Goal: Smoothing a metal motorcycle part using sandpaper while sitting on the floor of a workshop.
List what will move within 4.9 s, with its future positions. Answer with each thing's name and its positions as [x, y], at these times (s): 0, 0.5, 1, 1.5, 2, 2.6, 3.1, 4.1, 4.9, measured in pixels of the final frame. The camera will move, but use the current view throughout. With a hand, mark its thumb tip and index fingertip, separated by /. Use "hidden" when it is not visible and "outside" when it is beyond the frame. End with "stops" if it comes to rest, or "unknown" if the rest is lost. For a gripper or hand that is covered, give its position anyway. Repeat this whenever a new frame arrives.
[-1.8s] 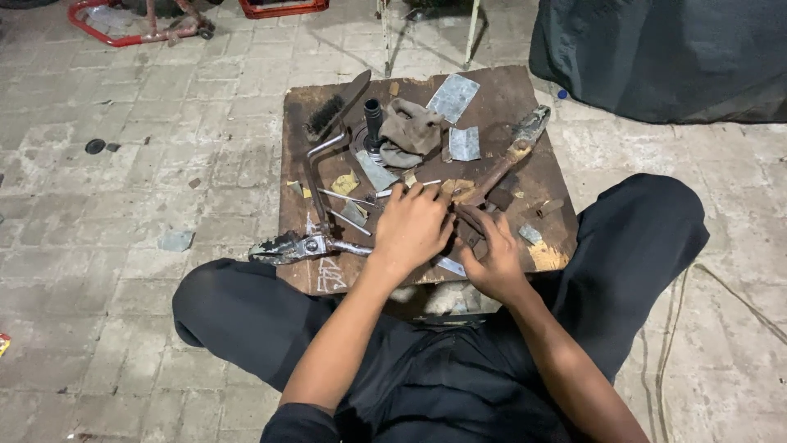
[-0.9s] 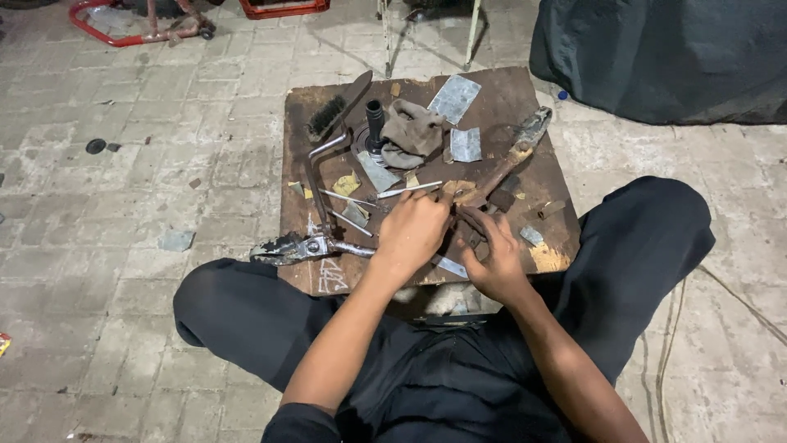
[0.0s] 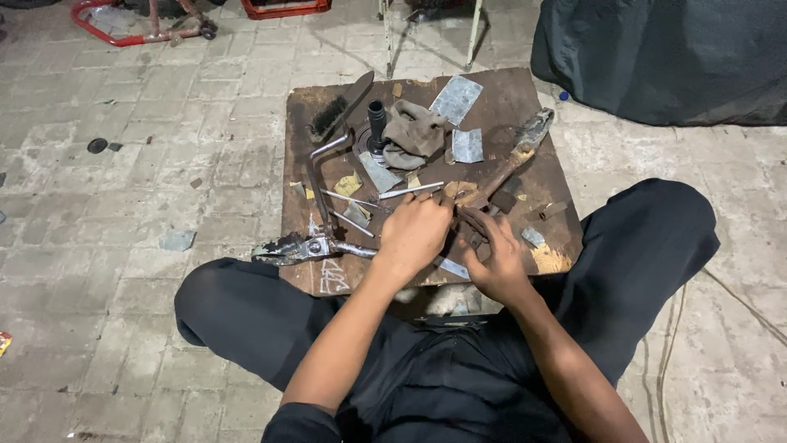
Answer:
left hand: [438, 223]/[438, 215] [439, 222]/[443, 212] [433, 224]/[445, 201] stops

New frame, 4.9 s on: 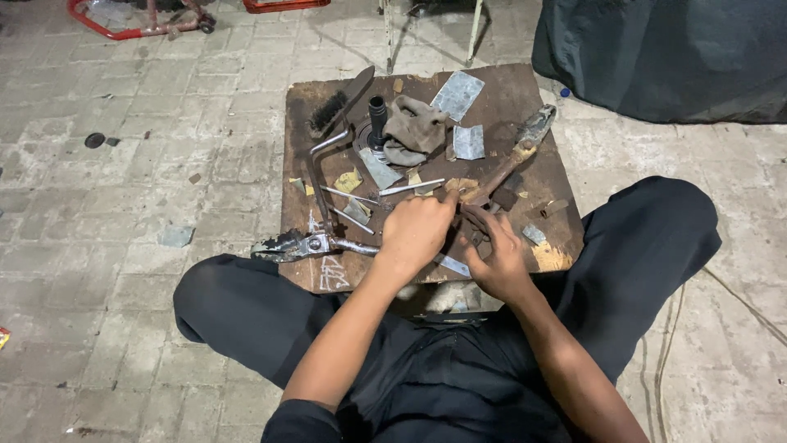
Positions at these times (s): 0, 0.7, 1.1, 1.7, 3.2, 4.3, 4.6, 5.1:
dark brown sandpaper strip: [464, 210] [464, 211] [465, 211] [465, 211] [461, 207] [431, 195] [438, 201] [437, 205]
left hand: [433, 221]/[446, 199] [432, 221]/[446, 199] [433, 219]/[449, 198] [433, 217]/[451, 198] [437, 218]/[448, 192] [418, 201]/[427, 196] [423, 216]/[431, 213] [423, 220]/[431, 220]
right hand: [464, 240]/[466, 211] [463, 239]/[465, 211] [464, 238]/[466, 210] [464, 239]/[466, 211] [457, 231]/[456, 202] [447, 202]/[455, 198] [453, 207]/[458, 203] [452, 211]/[448, 205]

